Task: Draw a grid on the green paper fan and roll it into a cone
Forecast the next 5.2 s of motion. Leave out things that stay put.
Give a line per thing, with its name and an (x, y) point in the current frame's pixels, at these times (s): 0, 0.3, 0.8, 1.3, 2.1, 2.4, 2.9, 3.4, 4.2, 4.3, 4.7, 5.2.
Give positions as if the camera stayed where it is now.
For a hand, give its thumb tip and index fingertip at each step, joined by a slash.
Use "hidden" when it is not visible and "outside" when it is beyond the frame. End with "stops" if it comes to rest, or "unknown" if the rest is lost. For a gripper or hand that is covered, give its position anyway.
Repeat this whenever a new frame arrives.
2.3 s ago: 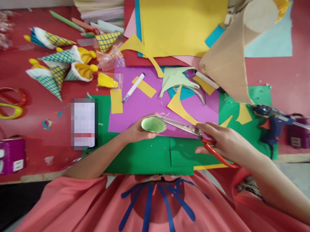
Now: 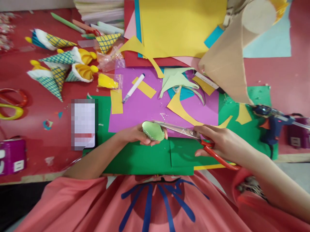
green paper cone with grid pattern: (153, 131) (153, 131) (151, 112) (151, 110) (158, 114) (152, 104) (157, 104) (162, 101) (162, 105) (163, 106) (163, 105) (161, 102)
red-handled scissors: (196, 135) (197, 136) (211, 120) (222, 114) stops
left hand: (152, 144)/(164, 139) (151, 144)/(164, 140) (154, 123)/(162, 107) (155, 112)/(155, 108) (156, 111)/(156, 110) (148, 105)/(147, 104) (152, 108)/(149, 101) (152, 110)/(151, 101) (154, 114)/(158, 105) (154, 113)/(157, 105) (153, 112)/(157, 105) (148, 106)/(150, 102)
right hand: (195, 153)/(191, 130) (195, 152)/(192, 130) (208, 127)/(209, 118) (236, 113)/(233, 110) (167, 108)/(168, 112) (172, 103)/(175, 107) (167, 107)/(172, 102) (170, 106)/(170, 110) (169, 106)/(170, 110) (168, 107)/(170, 111) (167, 110)/(167, 110) (169, 108)/(170, 108)

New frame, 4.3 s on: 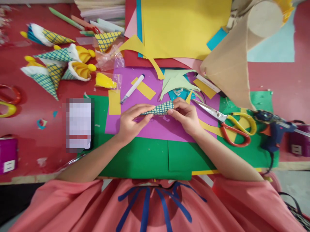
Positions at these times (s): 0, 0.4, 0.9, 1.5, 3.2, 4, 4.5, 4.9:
green paper cone with grid pattern: (162, 109) (162, 108) (160, 105) (148, 96) (138, 92) stops
beige tissue roll: (238, 45) (238, 45) (238, 45) (238, 45) hidden (191, 116) (189, 108) (198, 105)
beige tissue sheet: hidden hidden hidden hidden hidden hidden (166, 157) (142, 160)
left hand: (152, 116)/(156, 108) (151, 115)/(156, 108) (147, 108)/(148, 104) (137, 100)/(138, 93) (150, 123)/(159, 102) (153, 124)/(156, 103) (147, 112)/(146, 112) (150, 109)/(147, 116)
right hand: (168, 110)/(170, 115) (166, 113)/(166, 113) (168, 111)/(169, 111) (174, 104)/(177, 105) unknown

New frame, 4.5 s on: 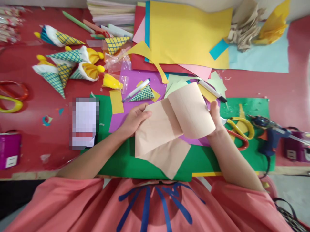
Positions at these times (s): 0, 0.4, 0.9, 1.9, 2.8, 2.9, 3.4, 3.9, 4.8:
beige tissue roll: (192, 111) (200, 108) (189, 112) (187, 117) (194, 129) (193, 133) (186, 131) (196, 129) hidden
beige tissue sheet: (155, 129) (157, 124) (156, 126) (154, 127) (154, 130) (153, 134) (154, 135) (155, 141) (154, 129)
beige tissue sheet: (170, 157) (146, 160) (150, 159) (152, 159) (151, 156) (150, 159) (151, 160) (152, 163) (159, 160)
left hand: (152, 113)/(151, 113) (155, 111)/(151, 117) (154, 111)/(145, 121) (150, 114)/(150, 121) (155, 115)/(156, 119) (158, 118)/(157, 123) (154, 115)/(157, 117) (165, 138)/(162, 133) (154, 111)/(152, 116)
right hand: (209, 99)/(188, 101) (210, 103)/(196, 96) (187, 116)/(193, 98) (189, 123)/(191, 106) (208, 119)/(190, 115) (206, 125)/(186, 116) (197, 130)/(183, 114) (215, 116)/(189, 112) unknown

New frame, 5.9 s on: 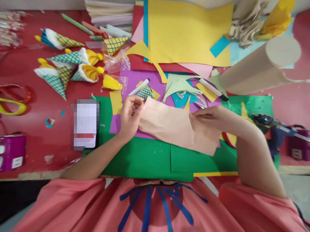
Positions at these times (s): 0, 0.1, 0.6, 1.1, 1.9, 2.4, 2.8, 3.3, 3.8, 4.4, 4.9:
beige tissue sheet: (162, 121) (160, 132) (152, 138) (152, 137) (152, 133) (151, 129) (152, 128) (153, 129) (153, 129) (168, 122) (168, 113)
beige tissue sheet: (203, 133) (198, 132) (188, 136) (188, 138) (191, 132) (188, 123) (206, 117) (223, 88) (223, 91) stops
left hand: (139, 105)/(142, 103) (146, 114)/(146, 109) (167, 138)/(170, 116) (167, 136)/(170, 114) (168, 139)/(168, 113) (166, 133)/(165, 110) (166, 134)/(165, 110) (156, 119)/(161, 109) (146, 105)/(148, 100) (159, 118)/(156, 112) (152, 110)/(151, 109)
right hand: (195, 121)/(192, 121) (192, 120)/(186, 121) (184, 120)/(182, 121) (190, 130)/(189, 120) (201, 126)/(205, 110) (202, 123)/(206, 117) (222, 120)/(222, 118) (248, 92)/(245, 80) (175, 121)/(170, 123) (181, 116)/(181, 102) (181, 111)/(181, 106)

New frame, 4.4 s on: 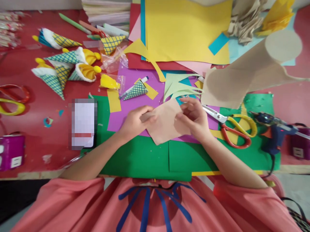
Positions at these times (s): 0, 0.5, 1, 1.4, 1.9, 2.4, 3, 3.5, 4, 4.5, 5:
beige tissue sheet: (166, 121) (165, 112) (164, 111) (163, 113) (163, 112) (169, 126) (156, 111) (157, 113) stops
left hand: (156, 117)/(154, 111) (150, 109)/(149, 108) (144, 106)/(145, 102) (140, 106)/(144, 103) (141, 108)/(146, 107) (151, 113)/(157, 117) (154, 114)/(154, 108) (156, 114)/(156, 112) (156, 115)/(152, 118) (155, 113)/(149, 117) (155, 113)/(149, 117)
right hand: (178, 114)/(179, 100) (179, 109)/(179, 104) (183, 105)/(181, 102) (186, 106)/(183, 107) (186, 105)/(184, 107) (180, 111)/(183, 107) (172, 118)/(176, 113) (168, 125)/(168, 113) (169, 124)/(170, 119) (168, 127)/(168, 123) (169, 120)/(172, 120)

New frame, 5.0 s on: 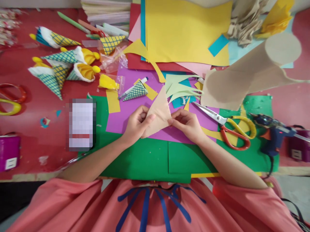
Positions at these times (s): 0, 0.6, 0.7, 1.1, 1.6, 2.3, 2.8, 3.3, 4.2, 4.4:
beige tissue sheet: (158, 115) (156, 116) (155, 116) (160, 111) (161, 114) (160, 123) (160, 124) (157, 112) (165, 114) (165, 116)
left hand: (154, 115)/(148, 118) (157, 118)/(157, 116) (157, 118)/(156, 115) (157, 118)/(158, 114) (153, 116)/(157, 109) (154, 116)/(157, 114) (152, 117)/(155, 119) (152, 112)/(153, 109) (158, 124)/(160, 110) (157, 118)/(159, 109)
right hand: (168, 121)/(171, 121) (174, 115)/(173, 110) (174, 114)/(170, 110) (171, 116)/(172, 118) (175, 114)/(175, 111) (178, 117)/(173, 116) (179, 116)/(174, 119) (179, 110)/(185, 115) (162, 119)/(165, 111) (164, 119)/(166, 113)

